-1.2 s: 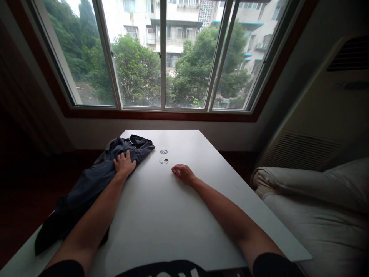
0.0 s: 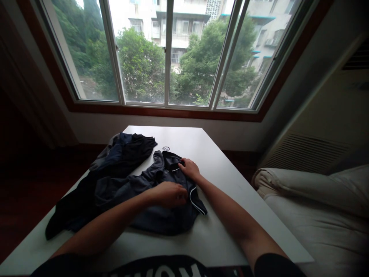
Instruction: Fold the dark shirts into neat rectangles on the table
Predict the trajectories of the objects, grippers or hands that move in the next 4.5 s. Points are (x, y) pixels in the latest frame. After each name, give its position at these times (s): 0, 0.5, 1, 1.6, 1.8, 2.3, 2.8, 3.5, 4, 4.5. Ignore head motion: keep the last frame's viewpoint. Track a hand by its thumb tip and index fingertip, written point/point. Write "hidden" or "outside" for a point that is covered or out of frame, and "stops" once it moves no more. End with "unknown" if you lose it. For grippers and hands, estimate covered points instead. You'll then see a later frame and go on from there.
dark grey polo shirt with white trim: (151, 187) (156, 195) (154, 189) (156, 190) (156, 190) (154, 187) (157, 174) (149, 180) (156, 175) (155, 175)
left hand: (184, 202)/(188, 201) (150, 163)/(151, 162) (131, 147)/(133, 144) (151, 165)/(149, 158) (146, 160)/(146, 159) (139, 141)/(142, 144) unknown
right hand: (179, 164)/(181, 160) (179, 166)/(186, 163) (185, 159)/(186, 158) (185, 163)/(189, 162) (185, 164)/(188, 162) (185, 163)/(185, 164) (204, 131)/(199, 133) (199, 136)/(195, 139) (188, 149)/(189, 152) (193, 153)/(189, 153)

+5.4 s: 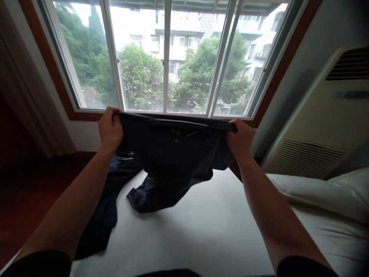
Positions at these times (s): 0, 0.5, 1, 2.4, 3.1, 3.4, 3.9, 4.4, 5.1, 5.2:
dark grey polo shirt with white trim: (173, 163) hidden hidden (178, 211) (181, 202) (182, 207) (182, 203) stops

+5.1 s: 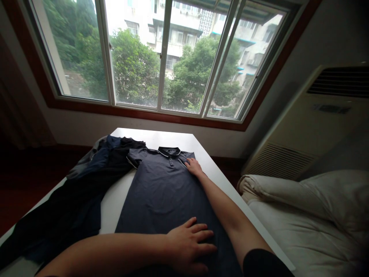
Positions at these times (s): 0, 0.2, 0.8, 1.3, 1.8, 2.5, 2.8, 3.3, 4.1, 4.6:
left hand: (210, 276)/(219, 251) (210, 275)/(219, 250) (161, 166)/(162, 162) (135, 157)/(132, 156) (137, 152)/(135, 149) (156, 169)/(154, 163) (154, 168)/(152, 160) (146, 168)/(151, 162) (144, 163)/(147, 165) (152, 169)/(152, 163)

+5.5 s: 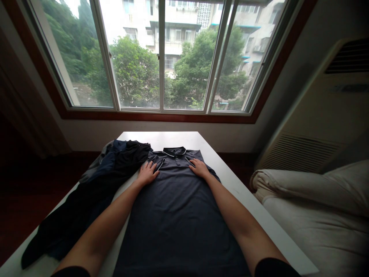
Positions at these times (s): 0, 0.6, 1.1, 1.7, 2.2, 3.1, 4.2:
dark grey polo shirt with white trim: (176, 207) (176, 207) (176, 207) (176, 207) (176, 207) (179, 197) (177, 199)
left hand: (159, 171)/(157, 164) (159, 171)/(157, 164) (158, 171)/(156, 165) (158, 171)/(157, 165) (158, 171)/(157, 165) (165, 159)/(161, 155) (209, 248)/(222, 238)

